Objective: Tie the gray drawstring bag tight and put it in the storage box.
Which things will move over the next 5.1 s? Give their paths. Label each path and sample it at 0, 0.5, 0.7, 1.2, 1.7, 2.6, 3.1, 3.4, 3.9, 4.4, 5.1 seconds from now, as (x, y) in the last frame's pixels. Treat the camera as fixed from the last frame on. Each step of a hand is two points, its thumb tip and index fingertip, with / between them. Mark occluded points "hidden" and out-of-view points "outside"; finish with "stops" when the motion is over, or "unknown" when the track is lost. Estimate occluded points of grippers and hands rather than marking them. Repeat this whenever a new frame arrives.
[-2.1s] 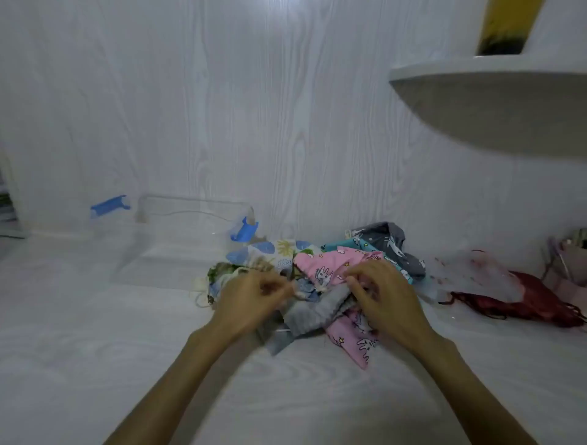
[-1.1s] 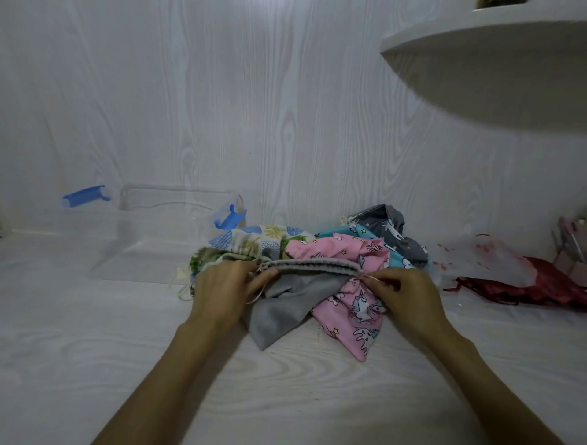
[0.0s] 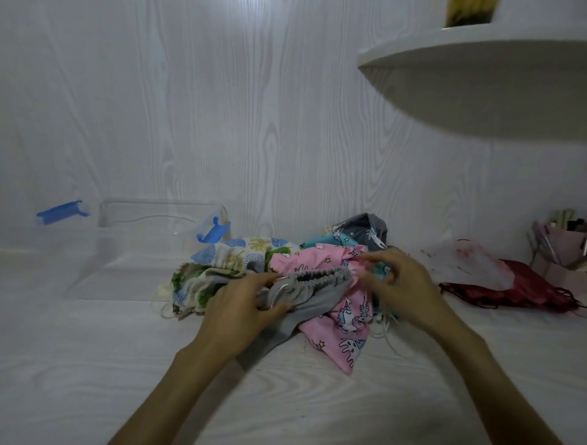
gray drawstring bag: (289, 307) (279, 307) (277, 305) (310, 297) (278, 322) (273, 320) (275, 330) (247, 305) (248, 302) (248, 303) (296, 318)
left hand: (297, 299)/(286, 275) (254, 272)/(253, 278) (239, 268)/(233, 280) (296, 294)/(298, 293) (278, 272)/(281, 298) (264, 252)/(290, 256) (295, 288)/(306, 303) (317, 302)/(315, 321) (307, 298)/(323, 304) (305, 298)/(315, 312) (299, 292)/(312, 317)
right hand: (356, 268)/(354, 252) (360, 273)/(361, 288) (377, 265)/(379, 279) (333, 275)/(333, 264) (309, 313)/(304, 298) (313, 300)/(316, 309) (333, 283)/(347, 316) (285, 255)/(312, 284) (286, 257)/(310, 283) (301, 270)/(304, 281) (342, 272)/(331, 266)

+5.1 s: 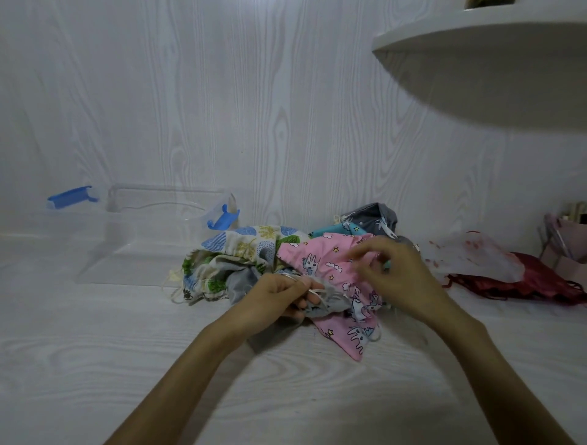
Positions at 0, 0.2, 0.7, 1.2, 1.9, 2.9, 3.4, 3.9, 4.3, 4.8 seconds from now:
gray drawstring bag: (307, 305) (291, 313) (285, 324) (285, 293) (283, 290) (286, 294) (282, 292) (283, 294) (279, 293) (286, 307)
left hand: (311, 280)/(324, 304) (309, 278)/(322, 297) (312, 284)/(318, 275) (317, 233)/(319, 221) (311, 216)/(314, 212) (311, 218)/(315, 216) (294, 211)/(296, 234) (303, 209)/(311, 216) (298, 208)/(310, 214) (346, 260)/(353, 280)
right hand: (354, 260)/(343, 255) (329, 301)/(318, 290) (325, 307)/(325, 306) (319, 237)/(316, 239) (325, 219)/(324, 222) (323, 237)/(319, 243) (311, 230)/(316, 238) (314, 226)/(316, 238) (323, 235)/(323, 249) (323, 205)/(328, 229)

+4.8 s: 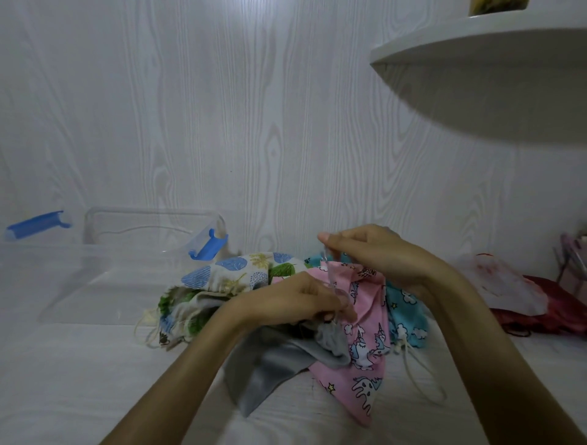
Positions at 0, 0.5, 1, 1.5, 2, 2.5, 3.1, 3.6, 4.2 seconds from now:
gray drawstring bag: (278, 360) (271, 357) (273, 345) (269, 340) (269, 339) (272, 340) (273, 343) (269, 332) (271, 335)
left hand: (348, 299)/(357, 323) (327, 298)/(333, 325) (314, 265)/(316, 284) (305, 254)/(308, 252) (308, 266)/(309, 259) (307, 270)/(308, 260) (312, 250)/(304, 251) (287, 252)/(289, 254) (282, 270)/(282, 269)
right hand: (320, 234)/(326, 262) (342, 242)/(339, 215) (332, 264)/(330, 271) (328, 248)/(321, 262) (323, 250)/(317, 250) (312, 270)/(307, 271) (309, 253)/(304, 260) (331, 256)/(329, 260) (323, 278)/(328, 286)

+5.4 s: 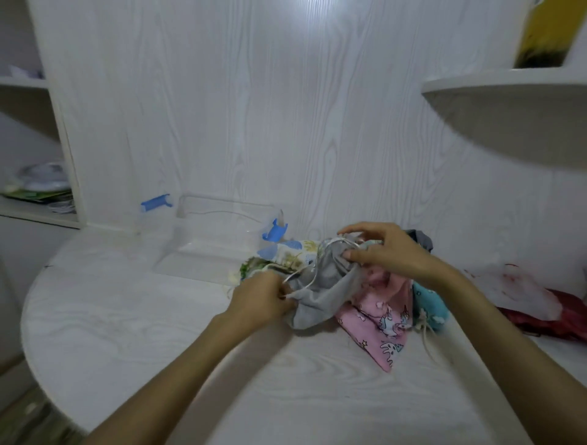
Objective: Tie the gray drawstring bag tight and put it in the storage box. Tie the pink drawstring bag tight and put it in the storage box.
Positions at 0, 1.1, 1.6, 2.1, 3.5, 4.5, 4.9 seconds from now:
gray drawstring bag: (323, 286) (246, 245) stops
pink unicorn drawstring bag: (378, 317) (378, 317) (378, 317) (367, 289) (372, 290) (372, 300) (374, 292)
left hand: (297, 298)/(279, 303) (240, 220)/(243, 223) (364, 269)/(359, 252) (343, 227)/(349, 234) (367, 217)/(369, 236) (351, 216)/(348, 199) (365, 231)/(367, 230)
right hand: (343, 254)/(336, 234) (276, 222)/(266, 222) (398, 272)/(384, 248) (388, 211)/(388, 207) (361, 236)/(375, 254) (437, 241)/(438, 254) (391, 235)/(385, 240)

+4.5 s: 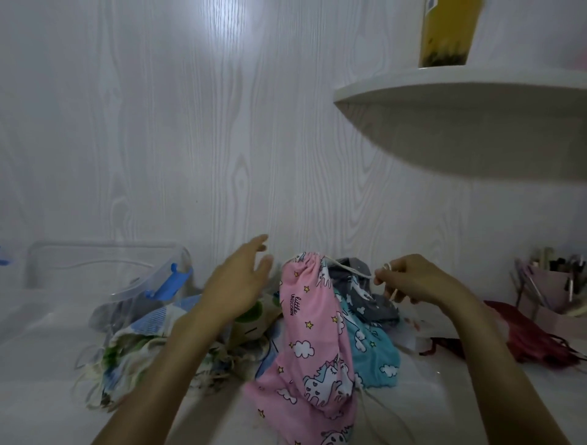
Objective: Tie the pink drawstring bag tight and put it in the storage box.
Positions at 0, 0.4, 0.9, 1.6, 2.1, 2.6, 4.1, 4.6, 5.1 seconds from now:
pink unicorn drawstring bag: (310, 358) (310, 351) (310, 352) (309, 356) (311, 372) (307, 370) (309, 374) (301, 368) (306, 367)
left hand: (269, 252)/(265, 230) (289, 269)/(293, 267) (260, 245)/(260, 248) (279, 247)/(281, 279) (292, 292)/(284, 308) (285, 262)/(302, 272) (297, 290)/(308, 312) (285, 284)/(290, 302) (290, 282)/(298, 273)
right hand: (375, 271)/(378, 285) (321, 271)/(316, 278) (325, 245)/(336, 272) (290, 264)/(300, 291) (272, 309)/(288, 335) (292, 301)/(295, 324) (311, 284)/(301, 292) (307, 255)/(307, 275) (291, 283)/(287, 290)

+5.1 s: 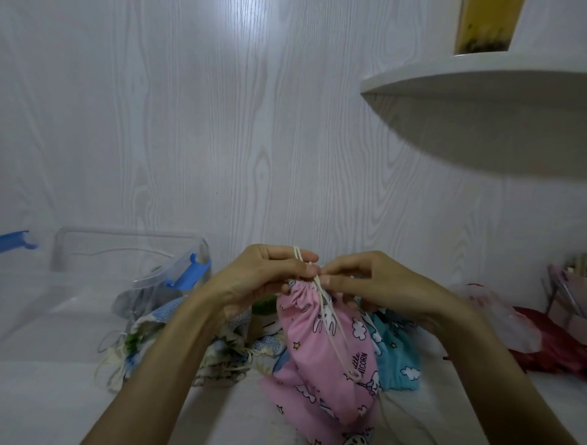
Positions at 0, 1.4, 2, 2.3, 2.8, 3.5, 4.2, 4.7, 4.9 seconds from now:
pink unicorn drawstring bag: (326, 365) (327, 367) (326, 362) (326, 361) (323, 359) (324, 367) (329, 377) stops
left hand: (315, 277)/(323, 268) (309, 260)/(316, 252) (306, 257)/(310, 256) (303, 254)/(309, 250) (279, 244)/(287, 251) (297, 249)/(312, 255) (348, 294)/(347, 328) (323, 283)/(334, 295) (313, 288)/(324, 280)
right hand: (315, 278)/(310, 285) (314, 263)/(313, 268) (342, 247)/(339, 256) (356, 235)/(367, 252) (352, 284)/(367, 311) (343, 286)/(354, 313) (354, 278)/(335, 264) (350, 274)/(352, 292) (343, 312)/(343, 324)

